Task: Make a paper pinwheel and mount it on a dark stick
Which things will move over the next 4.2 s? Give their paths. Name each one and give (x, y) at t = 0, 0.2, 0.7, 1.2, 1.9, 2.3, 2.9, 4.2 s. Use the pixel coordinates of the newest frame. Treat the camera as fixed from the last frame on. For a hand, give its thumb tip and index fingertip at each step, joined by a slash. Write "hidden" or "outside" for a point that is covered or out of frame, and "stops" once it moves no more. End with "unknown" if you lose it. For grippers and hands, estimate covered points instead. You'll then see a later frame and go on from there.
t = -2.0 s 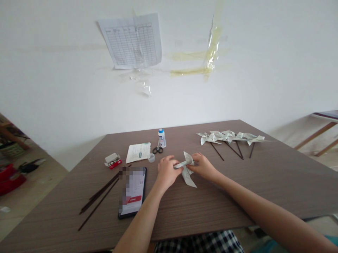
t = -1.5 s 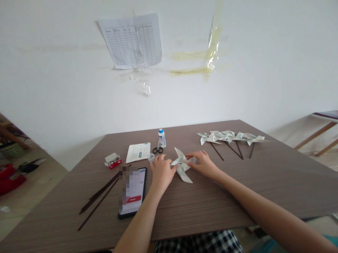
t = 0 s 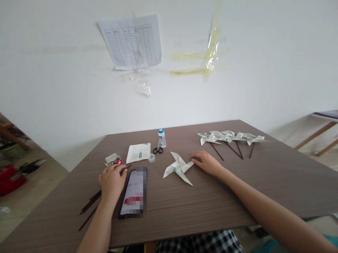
thin dark stick: (127, 167) (127, 167) (126, 169) (126, 167) (133, 163) (152, 165) (166, 167) (162, 180)
left hand: (123, 169)/(126, 168) (121, 170)/(125, 171) (120, 171)/(124, 175) (120, 169)/(125, 173) (132, 164)/(135, 160) (155, 164)/(159, 158) (165, 167)/(168, 163) (157, 182)/(165, 172)
right hand: (192, 160)/(189, 160) (192, 160)/(189, 160) (192, 160)/(188, 160) (192, 160)/(189, 160) (192, 161)/(189, 161) (193, 161)/(189, 161) (192, 161)/(189, 162) (184, 167)/(183, 163)

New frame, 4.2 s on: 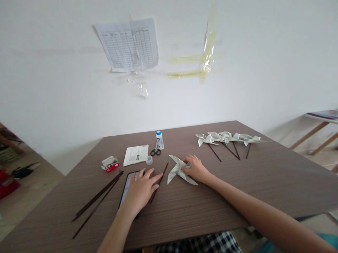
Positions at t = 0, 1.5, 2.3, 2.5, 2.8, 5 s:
folded paper pinwheel: (179, 169) hidden (193, 168) (192, 166) (189, 167) (189, 170)
thin dark stick: (160, 183) (173, 179) (178, 178) (178, 179) (177, 181) (176, 181)
left hand: (154, 185)/(162, 175) (169, 183)/(173, 174) (171, 184)/(178, 178) (171, 185)/(179, 179) (172, 185)/(178, 180) (171, 185)/(176, 185)

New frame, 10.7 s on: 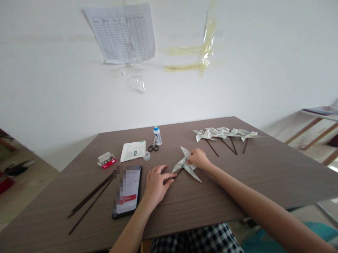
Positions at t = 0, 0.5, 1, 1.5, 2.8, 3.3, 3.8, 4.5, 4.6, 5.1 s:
folded paper pinwheel: (186, 162) (186, 163) (185, 158) (186, 155) (189, 136) stops
thin dark stick: (176, 174) (176, 174) (175, 171) (175, 169) (183, 155) (192, 150) (199, 147) (196, 143) (197, 147) (197, 147)
left hand: (169, 180)/(176, 176) (169, 179)/(176, 175) (167, 176)/(170, 178) (167, 175)/(169, 179) (180, 160)/(181, 163) (183, 171)/(182, 165) (178, 181)/(179, 168) stops
right hand: (188, 162)/(188, 161) (188, 162)/(187, 162) (184, 158)/(186, 157) (185, 154)/(186, 151) (182, 155)/(183, 156) unknown

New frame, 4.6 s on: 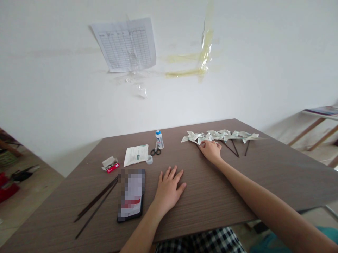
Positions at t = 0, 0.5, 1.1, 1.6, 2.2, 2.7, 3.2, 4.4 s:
left hand: (182, 184)/(183, 171) (183, 184)/(183, 172) (180, 185)/(182, 172) (134, 189)/(139, 177) (129, 197)/(134, 181) stops
right hand: (202, 146)/(200, 143) (192, 174)/(183, 164) stops

